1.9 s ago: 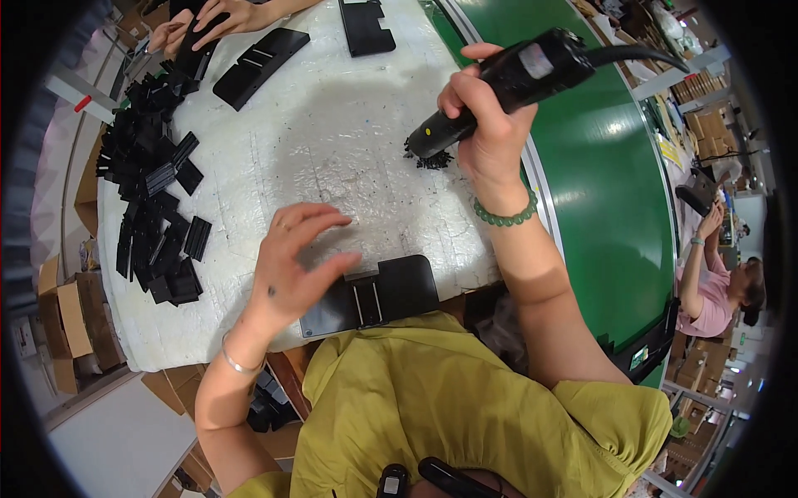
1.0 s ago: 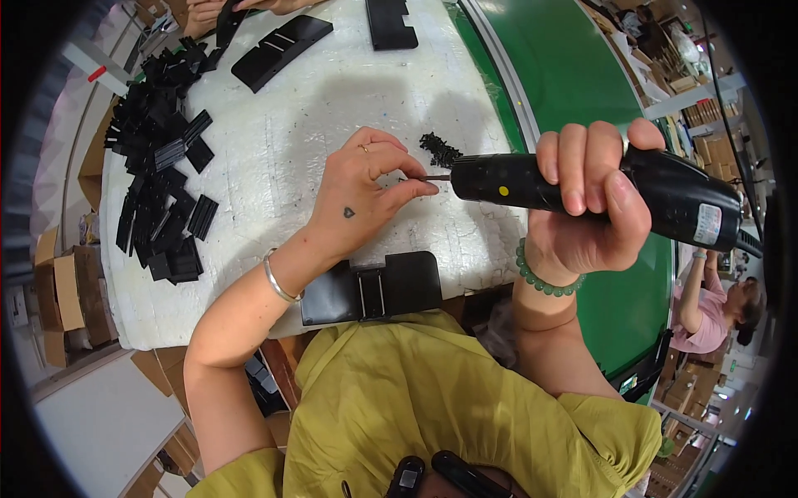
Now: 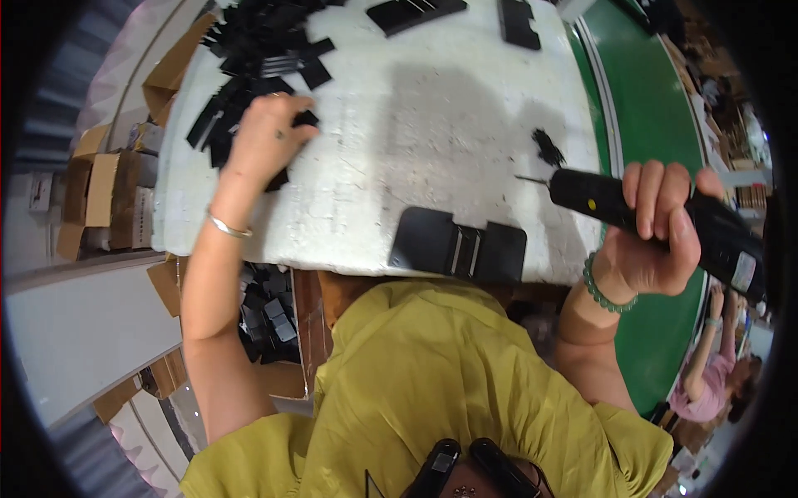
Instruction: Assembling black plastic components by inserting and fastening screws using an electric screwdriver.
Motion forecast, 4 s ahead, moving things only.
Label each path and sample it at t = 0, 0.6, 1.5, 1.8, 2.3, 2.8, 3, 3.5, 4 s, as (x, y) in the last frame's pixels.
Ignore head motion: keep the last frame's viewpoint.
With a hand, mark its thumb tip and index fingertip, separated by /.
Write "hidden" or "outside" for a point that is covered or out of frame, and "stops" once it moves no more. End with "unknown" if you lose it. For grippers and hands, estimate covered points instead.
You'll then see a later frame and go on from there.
black electric screwdriver: (657, 222) (654, 244) (631, 265) (601, 214) (568, 186) (583, 150) (629, 117) (636, 139) (678, 235)
black plastic base plate: (459, 247) (459, 247) (470, 209) (464, 212) (460, 216) (453, 215) (445, 225) (460, 218) (460, 218)
small black plastic cover: (304, 122) (471, 244) (460, 205) (460, 204) (462, 203) (454, 209) (432, 222) (436, 220) hidden
left hand: (311, 127)/(306, 101) (459, 243)/(464, 227) (465, 222)/(458, 191) (469, 216)/(459, 186) (468, 217)/(460, 188) (458, 220)/(452, 190) (438, 237)/(438, 205) (483, 179)/(476, 153) (511, 195)/(511, 185)
right hand: (685, 227)/(712, 159) (693, 262)/(714, 215) (622, 308)/(670, 238) (561, 199)/(579, 122) (512, 182)/(537, 138) (545, 144)/(554, 102) (608, 96)/(610, 69) (610, 119)/(620, 93) (687, 263)/(725, 213)

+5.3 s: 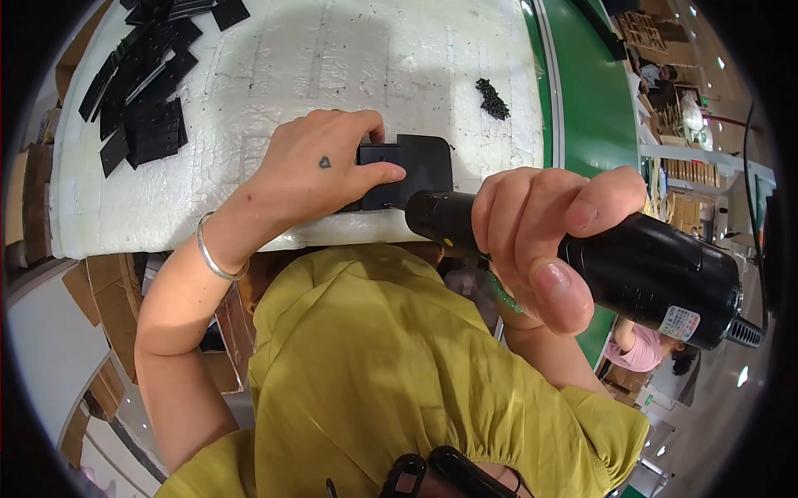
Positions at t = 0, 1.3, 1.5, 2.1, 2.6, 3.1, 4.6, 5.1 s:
black electric screwdriver: (580, 251) (474, 113) (478, 122) (521, 122) (547, 124) (595, 143) (674, 218) (674, 218)
black plastic base plate: (382, 176) (363, 107) (383, 173) (540, 19) (342, 59) (234, 69) (70, 202) (70, 202)
small black plastic cover: (378, 168) hidden hidden hidden hidden (229, 75) hidden hidden
left hand: (394, 171)/(366, 143) (300, 99)/(317, 79) (331, 89)/(344, 82) (276, 4)/(318, 41) (271, 96)/(276, 64) (171, 116)/(181, 94) (447, 169)/(455, 155) (475, 133)/(481, 85)
right hand: (531, 277)/(591, 218) (415, 180)/(453, 92) (446, 203)/(454, 119) (475, 227)/(470, 167) (518, 160)/(510, 126) (577, 115)/(586, 97) (702, 253)/(729, 195) (691, 234)/(713, 184)

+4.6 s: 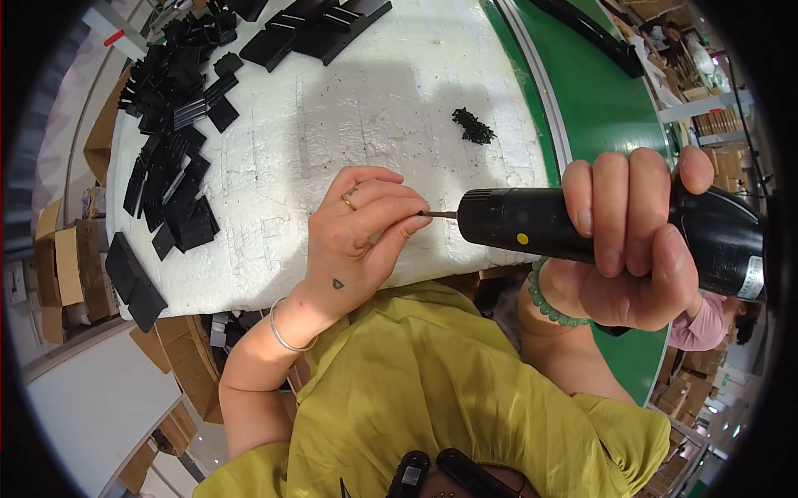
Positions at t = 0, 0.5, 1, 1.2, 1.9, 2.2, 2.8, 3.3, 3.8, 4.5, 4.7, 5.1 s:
black electric screwdriver: (614, 230) (631, 223) (654, 226) (647, 213) (644, 215) (637, 213) (612, 203) (602, 222) (607, 222) (529, 200) (502, 184) (435, 181)
black plastic base plate: (342, 26) (342, 26) (362, 61) (356, 127) (364, 143) (375, 193) (377, 207) (377, 207) (387, 204) (388, 209) (391, 209) (397, 211)
small black plastic cover: (196, 227) (196, 227) (196, 227) (196, 227) (196, 227) (196, 227) (196, 228) (347, 206) (371, 212) (372, 207) stops
left hand: (418, 220)/(419, 208) (439, 179)/(430, 133) (322, 112)/(316, 85) (314, 141)/(301, 107) (357, 145)/(331, 118) (360, 165)/(346, 146) (206, 241)/(193, 208) (334, 202)/(339, 169) (367, 210)/(373, 183) (383, 212)/(364, 184) (385, 211)/(367, 185) (389, 209)/(371, 187)
right hand: (666, 263)/(697, 168) (658, 236)/(684, 156) (666, 222)/(682, 167) (665, 208)/(680, 147) (660, 209)/(675, 148) (660, 211)/(673, 146) (642, 195)/(651, 147) (653, 220)/(666, 143) (657, 221)/(669, 152) (521, 194)/(522, 82) (456, 176)/(452, 82) (372, 184)/(388, 126)

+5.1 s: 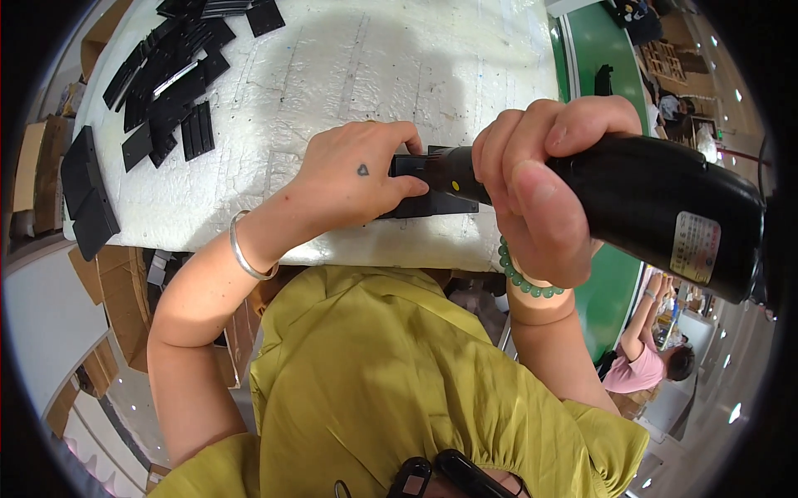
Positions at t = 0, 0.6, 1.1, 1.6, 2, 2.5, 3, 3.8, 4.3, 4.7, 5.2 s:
black electric screwdriver: (598, 193) (645, 176) (624, 151) (654, 192) (673, 237) (647, 279) (601, 298) (576, 296) (623, 282) (569, 214) (541, 179)
black plastic base plate: (418, 187) (414, 188) (435, 202) (426, 205) (426, 205) (426, 205) (429, 200) (429, 202) (418, 106) (468, 176) (422, 169)
small black plastic cover: (409, 174) (406, 178) (438, 193) (435, 206) (435, 206) (435, 206) (432, 200) (429, 199) (405, 113) (467, 215) (408, 203)
left hand: (420, 183)/(406, 153) (417, 191)/(409, 162) (444, 189)/(449, 147) (511, 153)/(514, 140) (528, 170)/(526, 153) (472, 153)/(490, 103) (425, 208)/(409, 166) (425, 209)/(408, 169) (410, 137)/(384, 85) (392, 144)/(440, 146) (355, 253)/(350, 200)
right hand: (527, 163)/(563, 117) (610, 160)/(636, 115) (613, 124)/(623, 116) (652, 167)/(663, 153) (683, 235)/(704, 209) (647, 283)/(686, 239) (565, 304)/(617, 252) (508, 316)/(567, 282) (630, 289)/(647, 202) (475, 241)/(508, 171) (473, 225)/(484, 134)

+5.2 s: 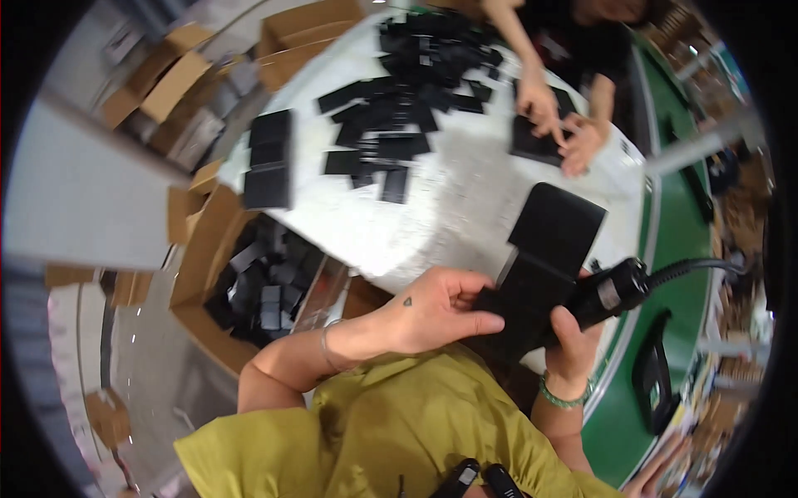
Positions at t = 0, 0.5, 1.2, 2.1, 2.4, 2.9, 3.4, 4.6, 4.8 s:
black electric screwdriver: (601, 296) (589, 303) (660, 367) (669, 371) (669, 384) (652, 373) (642, 326) (669, 307) (684, 320)
black plastic base plate: (536, 274) (226, 175) hidden hidden hidden hidden hidden hidden hidden
small black plastic cover: (529, 286) (228, 181) hidden hidden hidden hidden hidden hidden hidden
black plastic base plate: (542, 142) (542, 142) (544, 140) (558, 312) (548, 302) (548, 302) (515, 304) (521, 292) (506, 276)
left hand: (481, 310)/(488, 278) (223, 203)/(230, 196) (530, 155)/(548, 121) (549, 325)/(577, 307) (565, 335)/(571, 328) (551, 338)/(592, 295) (522, 309)/(522, 281) (518, 294)/(524, 269) (505, 280)/(516, 245)
right hand: (555, 315)/(575, 264) (586, 291)/(589, 253) (659, 355)/(666, 327) (668, 354)/(689, 329) (672, 396)/(704, 363) (648, 387)/(682, 356) (627, 308)/(649, 263) (662, 300)/(675, 275) (685, 302)/(696, 286)

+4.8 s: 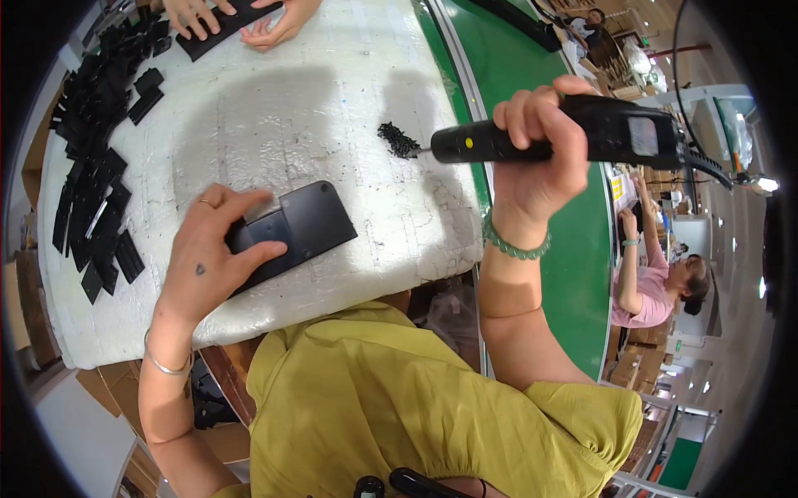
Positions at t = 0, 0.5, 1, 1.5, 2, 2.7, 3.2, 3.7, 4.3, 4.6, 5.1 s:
black electric screwdriver: (561, 134) (507, 117) (568, 171) (562, 259) (399, 306) (317, 336) (450, 251) (378, 192) (366, 189) (491, 171) (578, 206)
black plastic base plate: (287, 234) (290, 226) (279, 242) (279, 242) (280, 235) (282, 235) (209, 181) (226, 250) (50, 313) (51, 315) (53, 322)
left hand: (280, 248)/(263, 200) (321, 225)/(314, 189) (393, 181)/(396, 161) (358, 221)/(363, 205) (279, 232)/(255, 194) (293, 236)/(263, 213) (230, 202)/(205, 167) (74, 236)/(165, 193) (74, 332)/(72, 317) (64, 212)/(41, 192) (237, 64)/(226, 21)
right hand: (547, 109)/(553, 78) (477, 98)/(490, 80) (577, 155)/(588, 111) (567, 288)/(615, 227) (380, 318)/(384, 230) (282, 349)/(304, 297) (437, 250)/(449, 98) (294, 282)/(296, 185) (311, 220)/(303, 141) (442, 176)/(440, 119) (552, 195)/(547, 154)

